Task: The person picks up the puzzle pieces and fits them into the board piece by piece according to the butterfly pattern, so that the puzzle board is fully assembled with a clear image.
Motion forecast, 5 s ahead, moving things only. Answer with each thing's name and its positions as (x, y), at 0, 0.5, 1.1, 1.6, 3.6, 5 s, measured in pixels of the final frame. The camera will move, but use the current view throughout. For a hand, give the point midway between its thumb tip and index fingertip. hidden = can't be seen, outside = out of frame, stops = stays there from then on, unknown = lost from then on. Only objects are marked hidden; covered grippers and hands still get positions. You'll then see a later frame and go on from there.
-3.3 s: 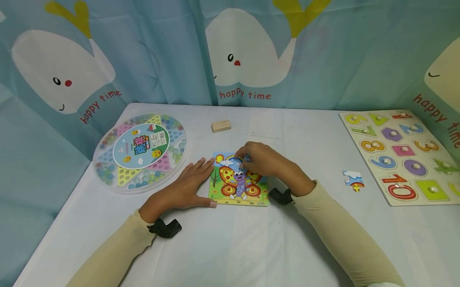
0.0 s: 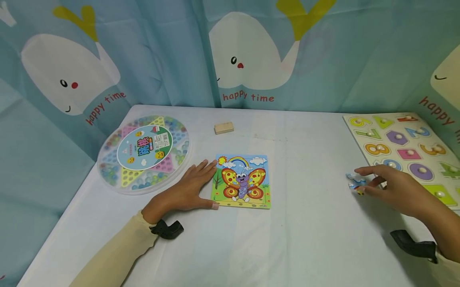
jigsaw piece with cloud and wing tip: (357, 183) (356, 182) (356, 182) (359, 182) (330, 172) (284, 165)
right hand: (366, 182) (362, 182) (360, 182) (361, 183) (340, 166) (296, 158)

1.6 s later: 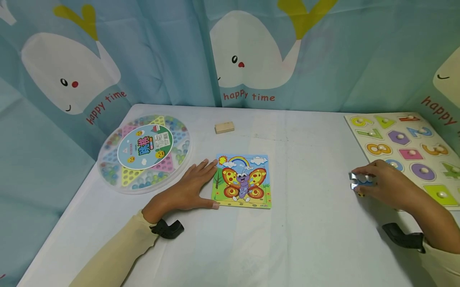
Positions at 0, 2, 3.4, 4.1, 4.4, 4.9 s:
jigsaw piece with cloud and wing tip: (360, 183) (331, 172) (285, 164) (268, 163) (262, 164) (257, 164)
right hand: (363, 183) (341, 165) (297, 157) (280, 156) (273, 155) (267, 158)

